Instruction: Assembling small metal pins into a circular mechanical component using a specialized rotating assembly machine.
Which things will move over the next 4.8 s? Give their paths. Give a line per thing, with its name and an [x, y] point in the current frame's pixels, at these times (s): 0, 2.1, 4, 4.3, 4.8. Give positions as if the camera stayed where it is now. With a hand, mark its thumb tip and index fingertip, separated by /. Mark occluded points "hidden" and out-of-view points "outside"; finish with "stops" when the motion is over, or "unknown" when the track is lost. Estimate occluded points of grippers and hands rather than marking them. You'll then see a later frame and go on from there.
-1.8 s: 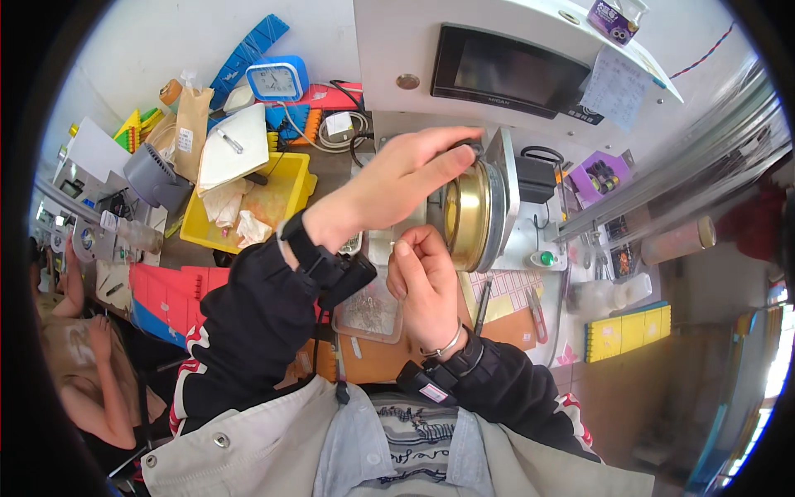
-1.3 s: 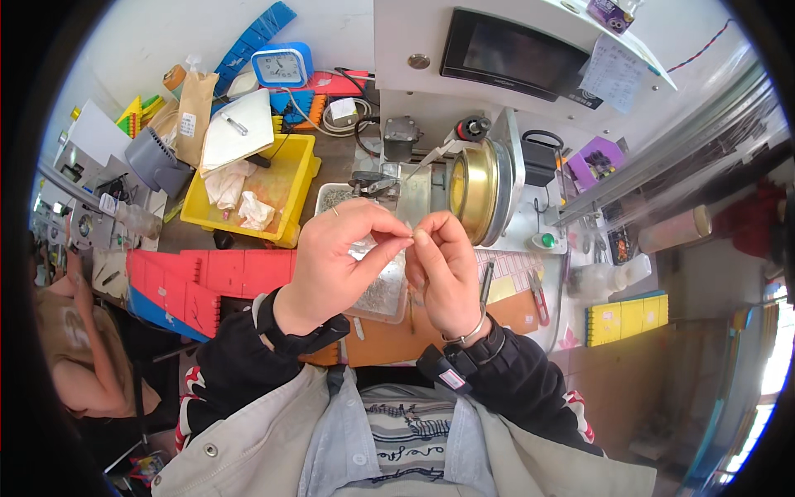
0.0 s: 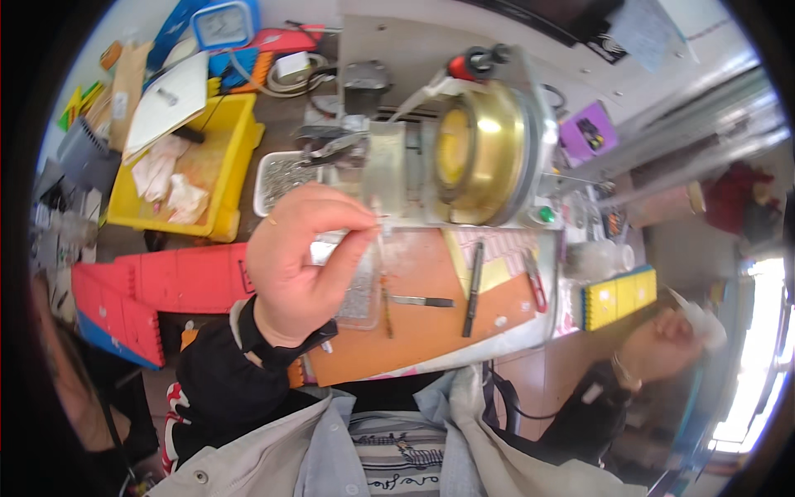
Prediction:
small white squeeze bottle: [701, 322] [510, 243] [642, 249] stops
black utility knife: [473, 290] hidden [494, 311] [467, 298] [450, 292]
small metal pin with thin line: [379, 226] [385, 237] [393, 236] [385, 235] [386, 232]
left hand: [361, 222]/[359, 215] [368, 247]/[381, 240] stops
right hand: [697, 328]/[692, 321] [524, 305]/[527, 271] [539, 377]/[508, 345] [457, 374]/[453, 333] [428, 358]/[433, 321]

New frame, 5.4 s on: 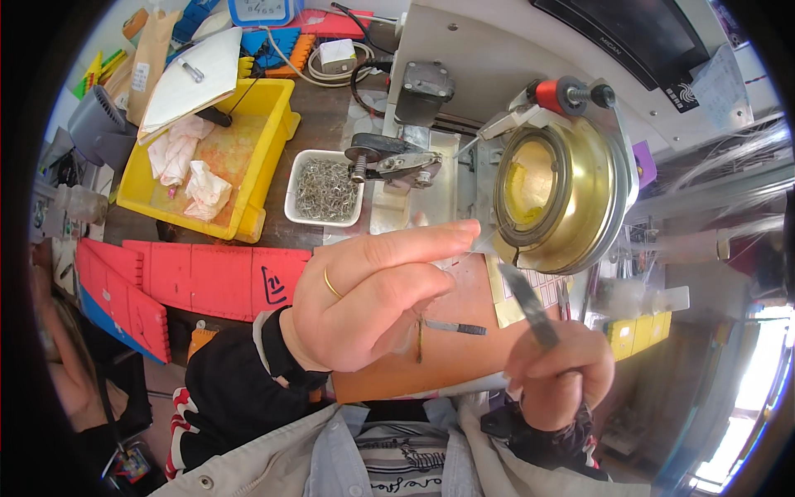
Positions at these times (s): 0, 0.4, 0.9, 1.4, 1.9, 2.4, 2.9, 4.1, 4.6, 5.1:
black utility knife: [544, 333] [502, 336] [573, 354] [529, 317] stops
small metal pin with thin line: [452, 265] [449, 267] [460, 275] [437, 252] [484, 155] [557, 236] [615, 323] hidden hidden hidden
left hand: [426, 277]/[436, 279] [431, 279]/[436, 278] [432, 292]/[447, 293] [406, 246]/[411, 242] [455, 159]/[463, 151] [484, 175]/[495, 164] [588, 328]/[628, 315] [323, 285]/[325, 298] [240, 480]/[236, 473] unknown
right hand: [563, 374]/[538, 364] [487, 368]/[483, 356] [582, 392]/[556, 386] [557, 335]/[566, 306] [569, 226]/[579, 203] [532, 198]/[536, 190] [603, 333]/[616, 319] [695, 259]/[690, 253] [587, 389]/[650, 350] [575, 413]/[578, 386]

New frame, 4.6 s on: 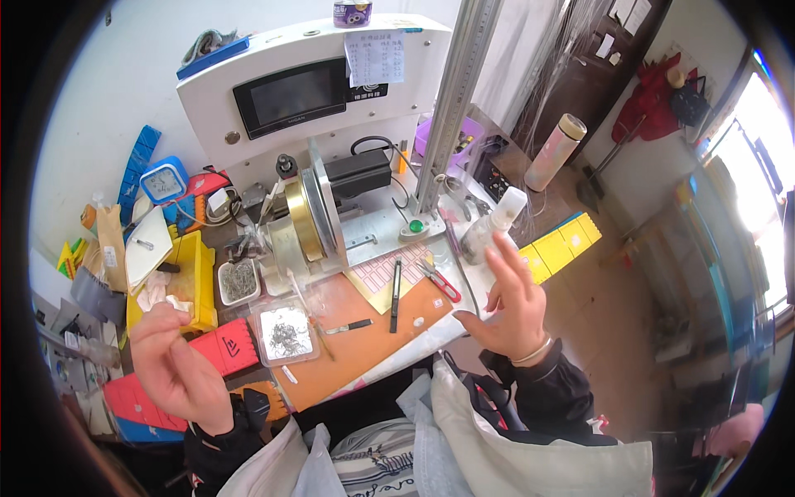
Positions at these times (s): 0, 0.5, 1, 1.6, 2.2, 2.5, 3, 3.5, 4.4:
small metal pin with thin line: hidden hidden [437, 336] [508, 348] [550, 281] [543, 279] hidden hidden hidden
left hand: [180, 339]/[180, 335] [152, 407]/[150, 401] [421, 335]/[423, 333] [503, 350]/[507, 339] [506, 323]/[519, 286] [505, 323]/[520, 287] [500, 327]/[514, 286] [274, 337]/[269, 323] [286, 325]/[283, 313]
right hand: [456, 318]/[476, 256] [468, 343]/[450, 320] [606, 337]/[613, 329] [507, 349]/[517, 344] [548, 283]/[551, 285] [544, 283]/[548, 284] [562, 292]/[574, 277] [433, 322]/[433, 298] [346, 344]/[337, 326]

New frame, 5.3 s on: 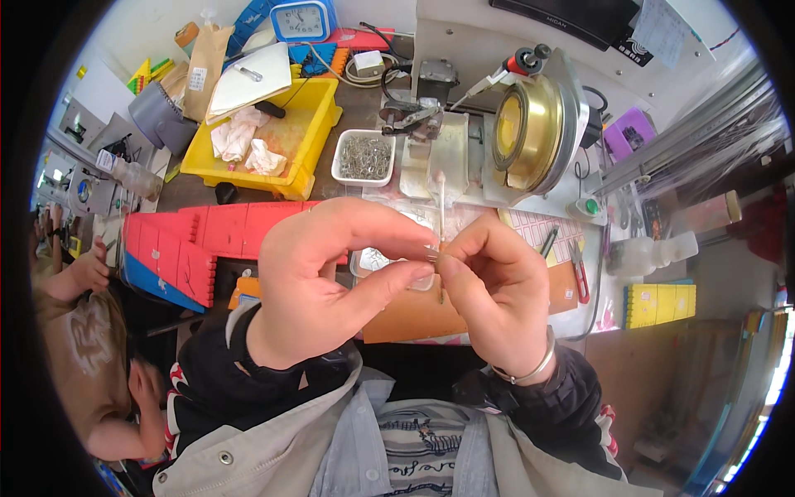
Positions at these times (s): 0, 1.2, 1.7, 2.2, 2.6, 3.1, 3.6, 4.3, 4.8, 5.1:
small metal pin: [434, 250] [434, 91] [443, 104] [447, 111] hidden hidden hidden hidden hidden hidden
left hand: [414, 265]/[417, 238] [422, 93]/[420, 77] [431, 112]/[431, 96] [431, 116]/[432, 106] [435, 118]/[442, 108] [403, 136]/[402, 89] [387, 191]/[363, 115] [336, 128]/[336, 106] [323, 132]/[346, 107] [270, 134]/[290, 123]
right hand: [437, 259]/[448, 265] [458, 147]/[455, 148] [464, 159]/[458, 168] [453, 164]/[449, 165] [458, 130]/[453, 133] [451, 127]/[453, 134] [455, 131]/[459, 136] [438, 213]/[456, 185] [308, 336]/[321, 294] [323, 342]/[332, 293]

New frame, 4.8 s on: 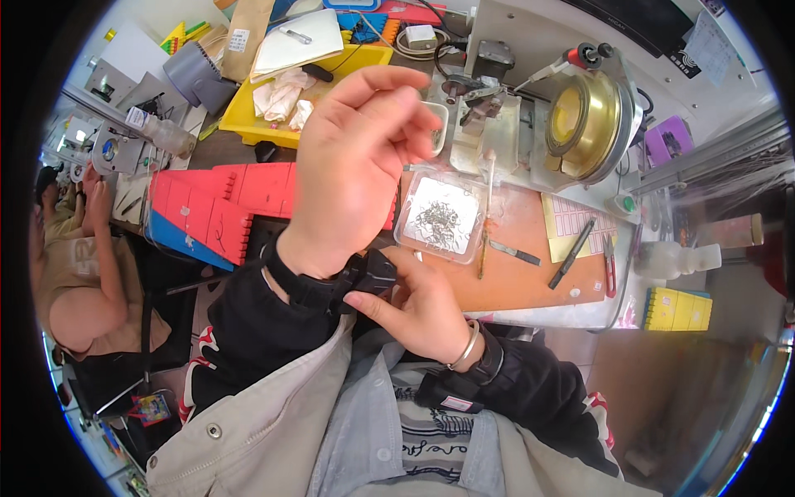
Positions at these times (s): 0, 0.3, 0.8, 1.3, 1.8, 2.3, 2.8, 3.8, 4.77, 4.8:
left hand: [397, 91]/[419, 71] [340, 87]/[364, 78] [323, 67]/[361, 66] [539, 189]/[542, 186] [618, 424]/[591, 413] [567, 470]/[542, 456] [567, 460]/[569, 449] [562, 196]/[541, 193] [482, 81]/[472, 91] [481, 79]/[470, 89]
right hand: [347, 298]/[363, 257] [362, 306]/[375, 257] [368, 330]/[380, 301] [365, 321]/[379, 271] [483, 300]/[430, 252] [392, 392]/[355, 374] [366, 363]/[339, 357] [415, 302]/[405, 239] [357, 307]/[374, 269] [359, 307]/[374, 270]

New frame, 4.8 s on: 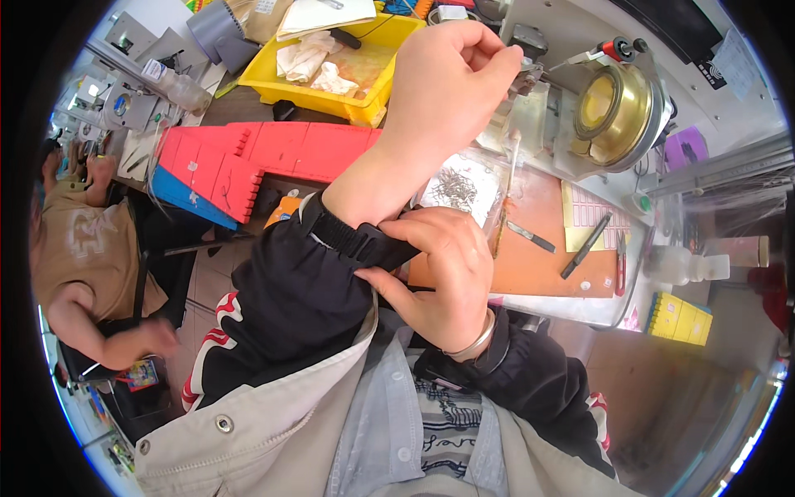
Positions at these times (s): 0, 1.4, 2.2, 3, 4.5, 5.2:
left hand: [519, 56]/[506, 65] [432, 48]/[433, 64] [418, 59]/[419, 73] [514, 133]/[502, 143] [485, 396]/[491, 388] [511, 398]/[537, 370]
right hand: [369, 273]/[392, 232] [382, 264]/[382, 254] [365, 280]/[368, 272] [380, 299]/[396, 290] [386, 279]/[407, 278] [413, 339]/[417, 327]

